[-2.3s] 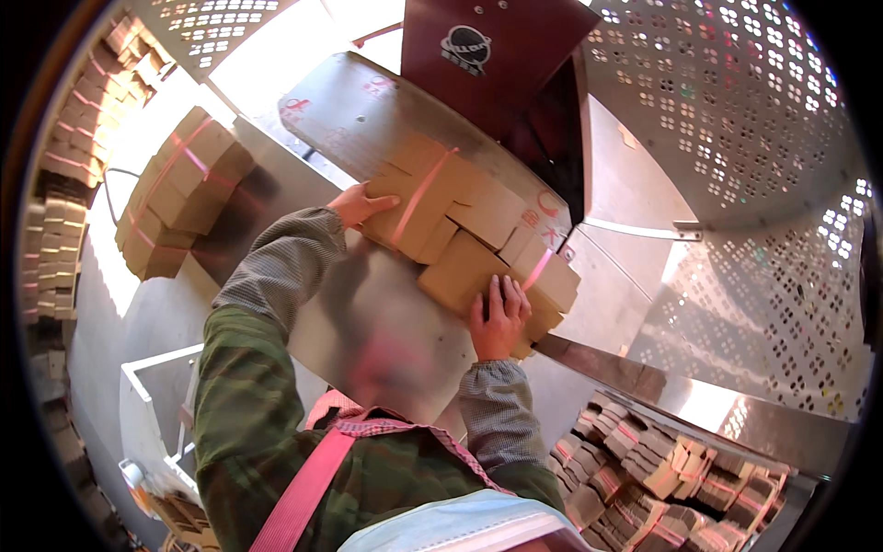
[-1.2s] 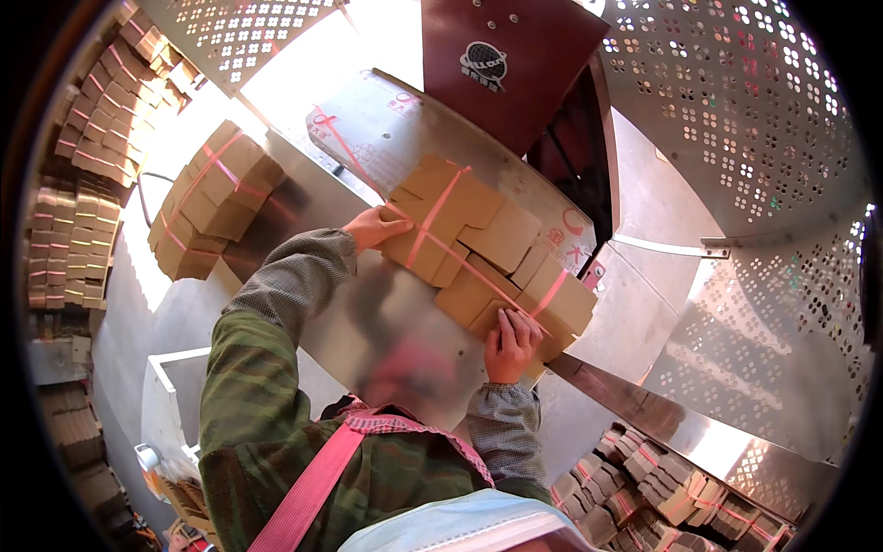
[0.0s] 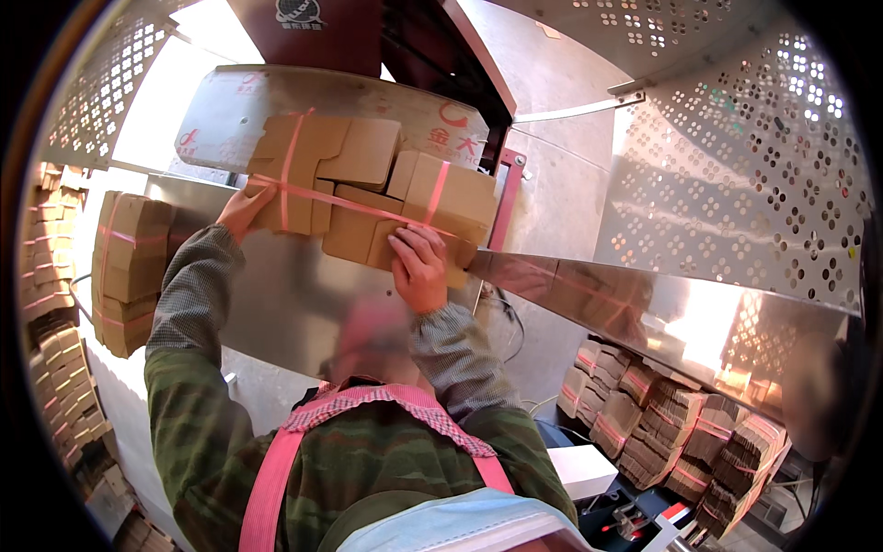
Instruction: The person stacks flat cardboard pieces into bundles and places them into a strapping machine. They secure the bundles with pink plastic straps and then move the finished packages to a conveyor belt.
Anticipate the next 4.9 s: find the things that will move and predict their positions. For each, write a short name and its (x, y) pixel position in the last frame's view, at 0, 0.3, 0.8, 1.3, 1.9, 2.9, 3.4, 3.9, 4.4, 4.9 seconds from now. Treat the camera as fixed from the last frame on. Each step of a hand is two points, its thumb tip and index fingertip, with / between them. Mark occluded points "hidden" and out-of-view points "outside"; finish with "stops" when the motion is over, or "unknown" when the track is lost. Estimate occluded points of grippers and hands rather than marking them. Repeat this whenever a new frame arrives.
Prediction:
strapped bundle of flat cardboard: (367, 196) (364, 196) (319, 265) (277, 257) (314, 285) (333, 282) (345, 279) (308, 283) (399, 276) (392, 272)
strapped bundle of flat cardboard: (131, 270) (131, 270) (131, 270) (131, 270) (131, 270) (131, 270) (140, 264) (192, 254) (287, 236) (273, 242)
left hand: (272, 187)/(274, 186) (270, 190)/(277, 184) (249, 342)/(253, 330) (196, 218)/(205, 199) (249, 271)/(251, 256) (205, 265)/(175, 233) (114, 268)/(119, 263) (167, 258)/(177, 247) (251, 232)/(257, 224) (242, 173)/(225, 153)
right hand: (403, 254)/(399, 238) (454, 279)/(474, 272) (455, 275)/(454, 265) (363, 243)/(371, 228) (360, 276)/(385, 246) (383, 279)/(402, 259) (378, 291)/(413, 265) (318, 297)/(373, 274) (423, 283)/(462, 273) (414, 285)/(457, 266)

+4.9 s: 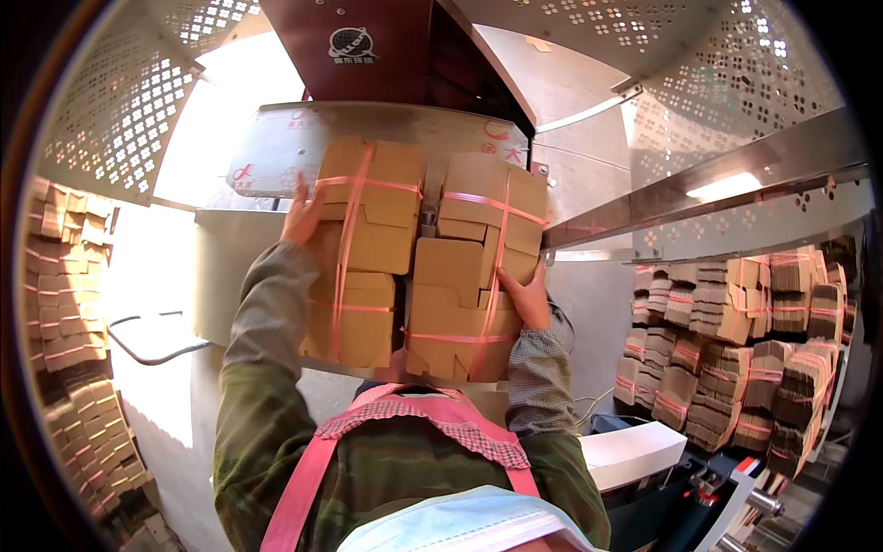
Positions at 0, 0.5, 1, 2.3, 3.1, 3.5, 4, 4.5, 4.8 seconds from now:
strapped bundle of flat cardboard: (476, 265) (480, 268) (484, 263) (482, 265) (479, 263) (481, 263) (434, 239) (310, 226) (336, 220)
strapped bundle of flat cardboard: (359, 251) (378, 252) (379, 250) (376, 251) (376, 255) (388, 249) (332, 270) (341, 328) (382, 321)
left hand: (322, 190)/(298, 175) (356, 193)/(329, 172) (370, 242)/(339, 206) (371, 243)/(340, 206) (370, 245)/(340, 208) (376, 242)/(345, 206) (314, 275)/(276, 252) (246, 313)/(255, 279) (296, 166)/(293, 147)
right hand: (500, 270)/(529, 254) (505, 269)/(531, 252) (513, 262)/(531, 254) (509, 266)/(526, 258) (506, 267)/(520, 257) (516, 267)/(526, 258) (463, 228)/(481, 205) (378, 198)/(397, 159) (398, 373)/(418, 356)

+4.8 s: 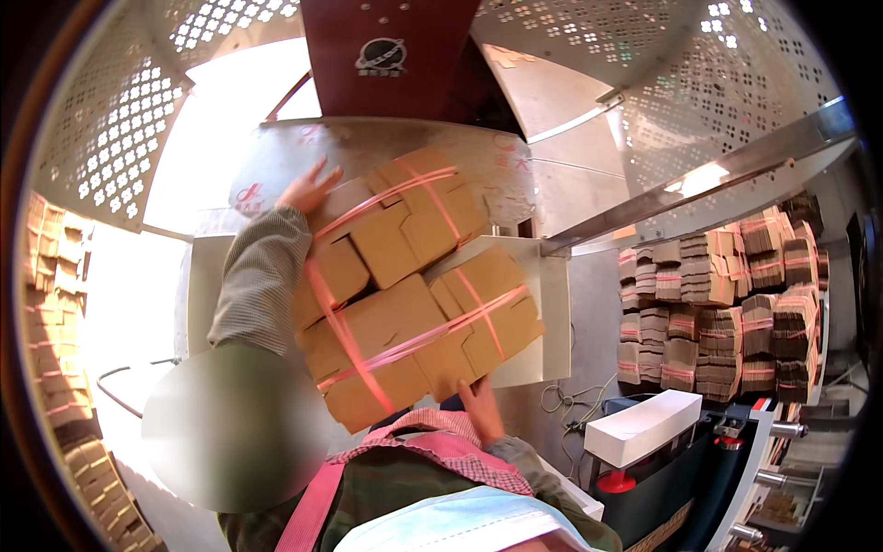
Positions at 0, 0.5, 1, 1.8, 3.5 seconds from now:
strapped bundle of flat cardboard: (386, 232) (413, 266) (419, 254) stops
strapped bundle of flat cardboard: (428, 334) (514, 280) (515, 268) (516, 266) (508, 268)
left hand: (338, 176)/(325, 159) (370, 253)/(344, 250) (390, 204)/(359, 219) (385, 212)/(361, 221) (384, 216)/(363, 221)
right hand: (461, 380)/(473, 362) (549, 268)/(549, 265) (548, 252)/(550, 253) (551, 252)/(549, 256) (541, 253)/(539, 258)

